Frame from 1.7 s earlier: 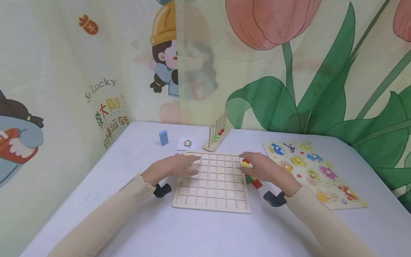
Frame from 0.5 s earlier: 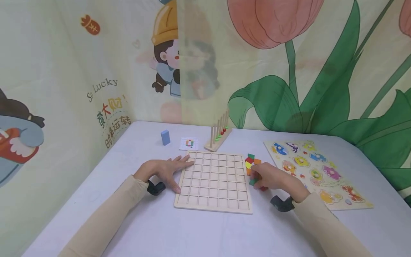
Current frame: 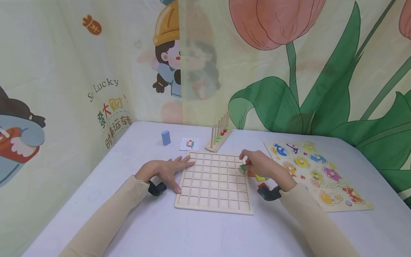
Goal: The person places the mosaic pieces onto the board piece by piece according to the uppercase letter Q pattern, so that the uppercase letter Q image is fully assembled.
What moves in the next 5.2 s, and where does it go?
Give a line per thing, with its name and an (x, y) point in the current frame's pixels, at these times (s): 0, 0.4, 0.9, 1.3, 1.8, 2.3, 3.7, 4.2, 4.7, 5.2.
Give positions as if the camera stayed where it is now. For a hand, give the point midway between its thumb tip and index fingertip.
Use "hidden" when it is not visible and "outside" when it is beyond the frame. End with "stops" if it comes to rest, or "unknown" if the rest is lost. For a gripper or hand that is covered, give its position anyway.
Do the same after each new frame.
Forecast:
green quarter-circle tile: (243, 168) (231, 158) (227, 162) (224, 160) stops
orange square tile: (258, 162) (258, 162) (258, 162) (258, 162) (258, 162) (258, 162) (258, 160) (257, 160) (257, 160) (241, 156)
right hand: (241, 166) (228, 158) (224, 159) (222, 160) (221, 161) (222, 163) (256, 163) (255, 164) (255, 161) (238, 156)

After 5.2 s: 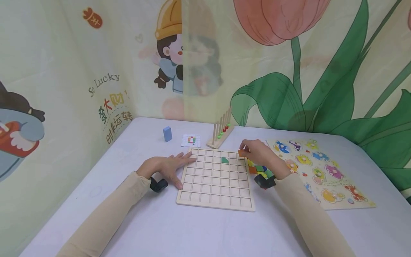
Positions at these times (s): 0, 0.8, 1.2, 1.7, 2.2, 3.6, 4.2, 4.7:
orange square tile: (243, 153) (226, 163) stops
orange square tile: (253, 170) hidden hidden hidden hidden (252, 170) (252, 169) (250, 161)
right hand: (240, 153) (226, 162) (224, 165) (225, 166) (225, 167) (250, 170) (250, 172) (248, 163)

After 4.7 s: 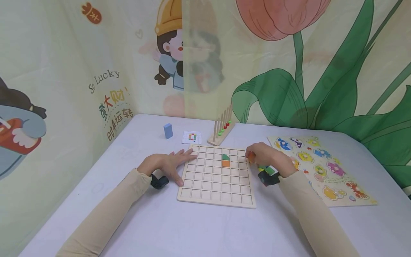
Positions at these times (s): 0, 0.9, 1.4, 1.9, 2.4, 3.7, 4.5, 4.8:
orange square tile: (251, 158) (236, 158) (233, 161) (229, 166) (226, 167) (224, 170) stops
right hand: (249, 161) (234, 163) (230, 165) (229, 168) (227, 169) stops

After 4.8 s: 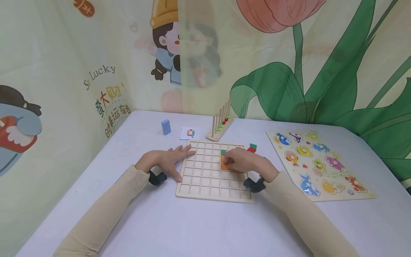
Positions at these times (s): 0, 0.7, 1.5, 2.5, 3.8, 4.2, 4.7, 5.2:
green quarter-circle tile: (253, 146) hidden hidden (260, 153) (245, 147) (239, 153) (227, 166) (225, 170)
right hand: (225, 168) (245, 156) (251, 152) (257, 157) (244, 150) (239, 155) (228, 167) (225, 171)

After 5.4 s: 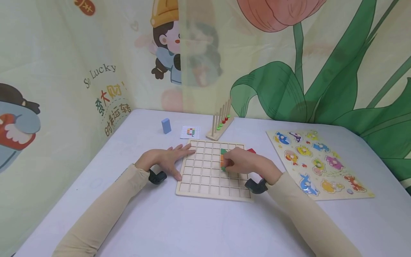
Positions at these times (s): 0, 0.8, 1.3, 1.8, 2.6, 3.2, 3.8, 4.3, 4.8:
right hand: (225, 171) (224, 175) (223, 176) (223, 176) (232, 165) (256, 160) (252, 155) stops

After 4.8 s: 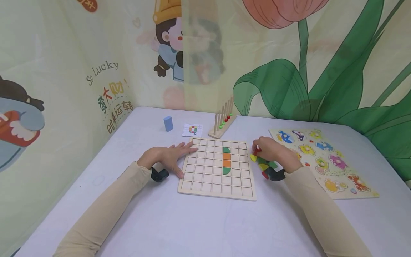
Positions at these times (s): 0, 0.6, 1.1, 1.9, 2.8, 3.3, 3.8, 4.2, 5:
red square tile: (256, 151) (241, 151) (223, 161) (216, 168) stops
right hand: (254, 155) (238, 152) (222, 164) (215, 171) (216, 176) (216, 176) (218, 172) (234, 163) (262, 170)

